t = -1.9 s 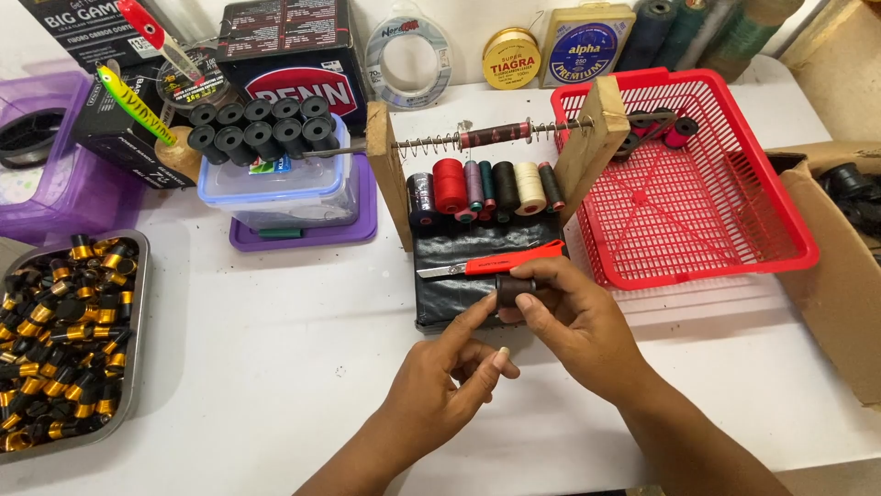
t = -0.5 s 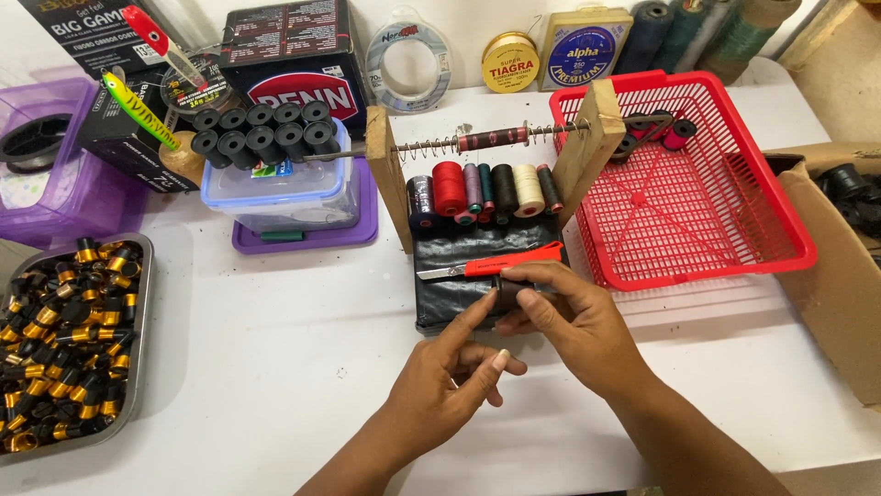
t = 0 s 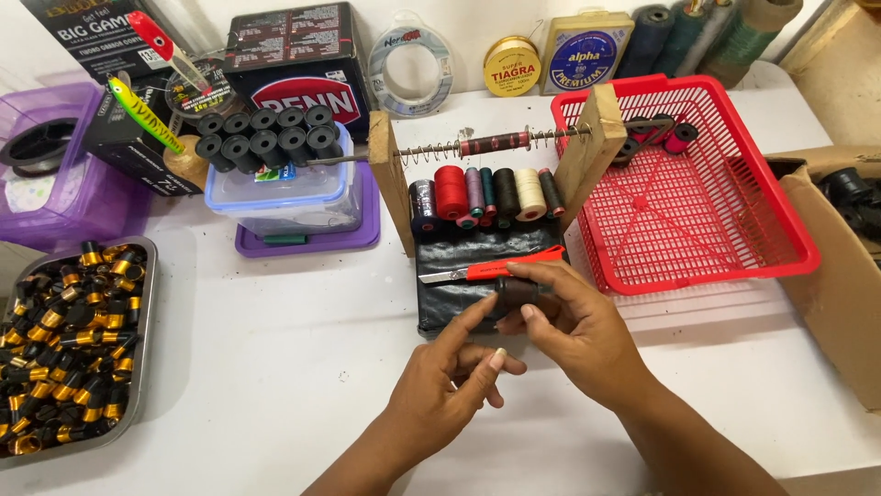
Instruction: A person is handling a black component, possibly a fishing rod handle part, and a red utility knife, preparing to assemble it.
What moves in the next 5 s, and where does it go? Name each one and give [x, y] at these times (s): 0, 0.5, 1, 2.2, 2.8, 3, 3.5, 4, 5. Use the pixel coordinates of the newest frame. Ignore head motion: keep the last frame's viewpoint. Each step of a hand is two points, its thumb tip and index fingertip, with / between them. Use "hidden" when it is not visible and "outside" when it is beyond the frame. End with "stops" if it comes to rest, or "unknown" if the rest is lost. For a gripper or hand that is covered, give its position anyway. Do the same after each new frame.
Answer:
black spool-shaped part wrapped in brown thread: [518, 292] [522, 289] [504, 402] [530, 299] [495, 385] [499, 346] [513, 316] [516, 311] [517, 306]
left hand: [502, 358]/[497, 293] [488, 342]/[485, 338] [449, 334]/[464, 321] [474, 351]/[478, 344] [444, 339]/[449, 328] [455, 359]/[453, 362] [462, 362]/[460, 364] [470, 361]/[468, 363] [488, 375]/[497, 312]
right hand: [525, 311]/[507, 270] [539, 300]/[531, 276] [523, 407]/[505, 385] [545, 324]/[548, 289] [510, 407]/[507, 379] [508, 373]/[508, 342] [515, 348]/[524, 305] [521, 343]/[531, 300] [522, 327]/[508, 295]

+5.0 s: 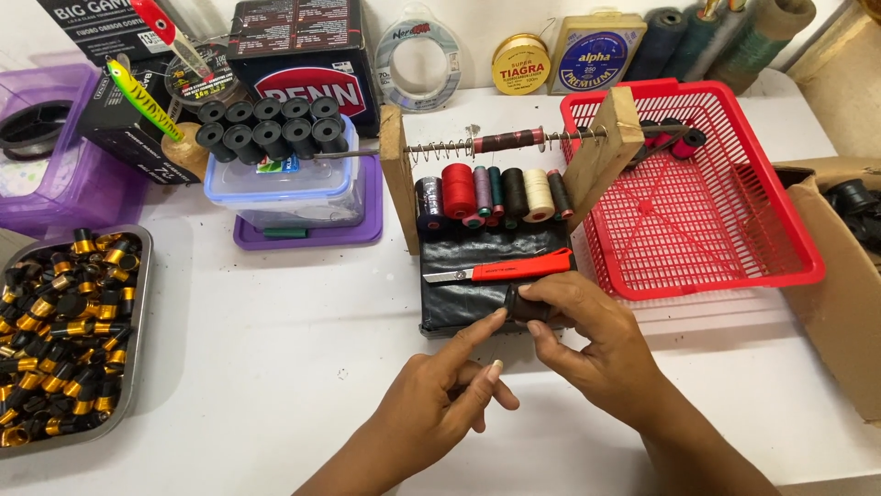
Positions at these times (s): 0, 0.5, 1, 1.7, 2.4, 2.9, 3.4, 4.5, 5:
black spool-shaped part wrapped in brown thread: [527, 304] [526, 304] [525, 305] [533, 294] [529, 323] [507, 335] [521, 309] [520, 295] [526, 291]
left hand: [497, 374]/[506, 310] [508, 380]/[516, 315] [503, 377]/[507, 309] [498, 361]/[510, 303] [491, 356]/[499, 301] [454, 334]/[464, 322] [478, 354]/[485, 350] [457, 340]/[464, 325] [455, 340]/[463, 330]
right hand: [531, 327]/[519, 294] [525, 326]/[517, 290] [526, 326]/[516, 285] [546, 306]/[537, 276] [549, 326]/[535, 305] [512, 363]/[510, 327] [521, 336]/[540, 304] [516, 318]/[523, 263] [519, 308]/[519, 273]

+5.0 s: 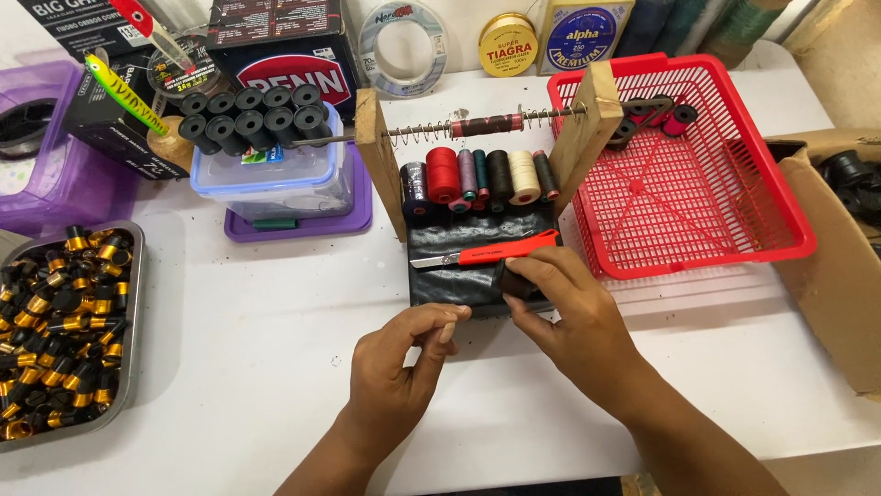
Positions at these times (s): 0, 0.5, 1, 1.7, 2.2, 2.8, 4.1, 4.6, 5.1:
black spool-shaped part wrapped in brown thread: [518, 280] [520, 276] [523, 282] [513, 337] [512, 343] [526, 358] [491, 316] [487, 327] [497, 318]
left hand: [444, 332]/[452, 322] [452, 338]/[459, 331] [461, 332]/[470, 320] [466, 324]/[460, 319] [472, 353]/[461, 361] [460, 338]/[445, 372] [447, 335]/[484, 282] [458, 312]/[493, 292] [441, 315]/[451, 291]
right hand: [512, 298]/[509, 262] [516, 294]/[523, 265] [521, 305]/[533, 270] [516, 343]/[524, 322] [526, 338]/[497, 321] [546, 351]/[511, 341] [503, 343]/[511, 312] [503, 352]/[510, 317] [509, 345]/[513, 307]

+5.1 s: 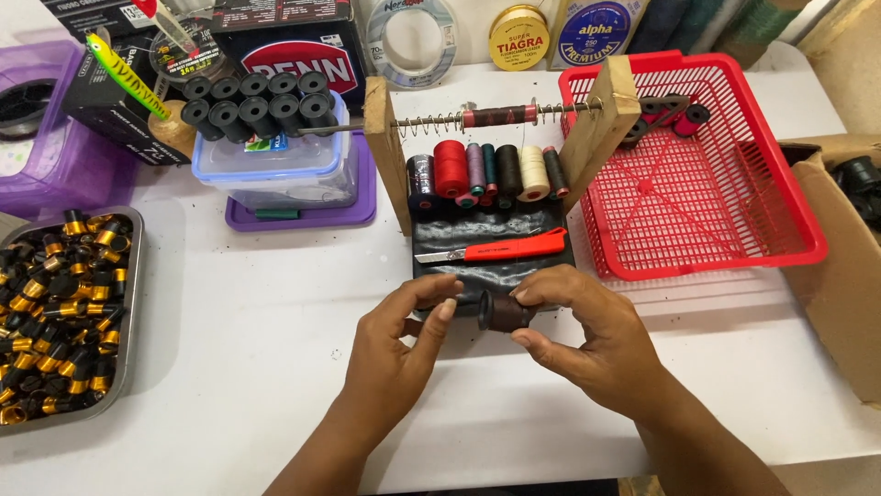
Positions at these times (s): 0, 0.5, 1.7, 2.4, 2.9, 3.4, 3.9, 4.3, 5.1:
black spool-shaped part wrapped in brown thread: [504, 311] [490, 329] [512, 394] [508, 349] [510, 356] [510, 366] [491, 359] [463, 404] [456, 393]
red utility knife: [498, 249] [498, 249] [498, 249] [498, 249] [498, 249] [498, 249] [498, 249] [486, 250] [524, 374]
left hand: [447, 307]/[458, 283] [481, 340]/[485, 308] [503, 401]/[513, 377] [502, 374]/[502, 327] [499, 376]/[507, 334] [497, 384]/[507, 343] [486, 376]/[487, 338] [456, 421]/[458, 379] [454, 412]/[442, 370]
right hand: [515, 339]/[520, 301] [525, 311]/[492, 282] [524, 261]/[542, 283] [533, 309]/[491, 295] [524, 311]/[542, 329] [523, 314]/[534, 329] [638, 244]/[626, 240] [502, 268]/[500, 234] [549, 398]/[536, 368]

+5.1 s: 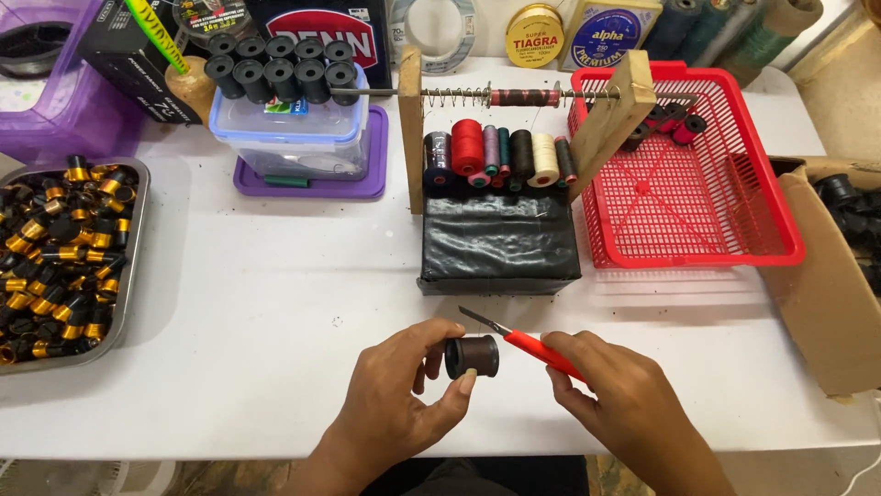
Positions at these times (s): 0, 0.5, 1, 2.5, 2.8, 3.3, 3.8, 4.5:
black spool-shaped part wrapped in brown thread: [472, 357] [475, 367] [478, 369] [458, 328] [486, 357] [723, 233] [677, 145] [668, 134]
red utility knife: [534, 347] [541, 370] [558, 358] [502, 241] stops
left hand: [469, 375]/[459, 335] [470, 369]/[477, 280] [481, 378]/[481, 350] [447, 351]/[437, 286] [470, 380]/[462, 305] [500, 416]/[476, 340] [503, 403]/[488, 338] [509, 404]/[500, 348]
right hand: [553, 374]/[544, 343] [567, 393]/[564, 358] [581, 380]/[583, 343] [494, 366]/[513, 301] [491, 390]/[494, 342] [690, 280]/[726, 223] [666, 156]/[667, 126] [674, 133]/[673, 117]

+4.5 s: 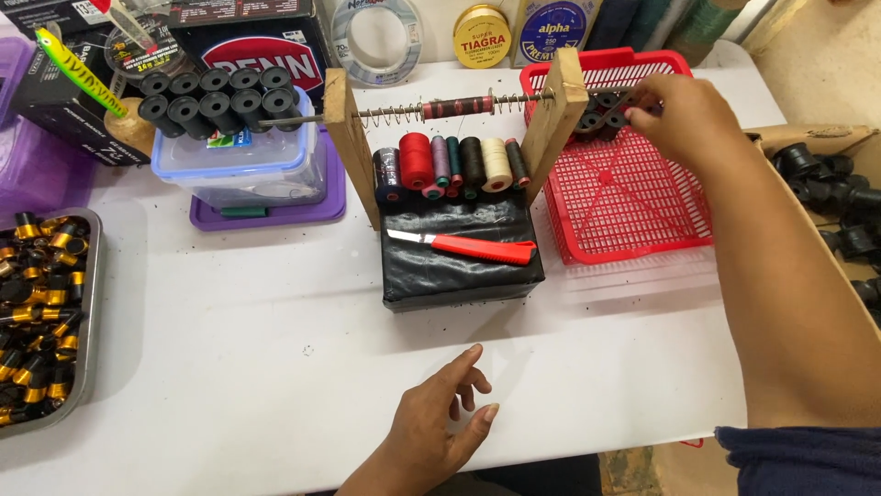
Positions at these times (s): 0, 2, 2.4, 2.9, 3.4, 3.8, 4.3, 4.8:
bare black spool-shaped part: [282, 109] [229, 177] [448, 256] [544, 221] [463, 270] [445, 306] [450, 323] [453, 325]
left hand: [491, 409]/[477, 352] [235, 190]/[221, 195] [433, 278]/[426, 275] [414, 266]/[412, 260] [464, 311]/[443, 251] [453, 321]/[447, 295] [460, 328]/[456, 320] [461, 312]/[454, 328]

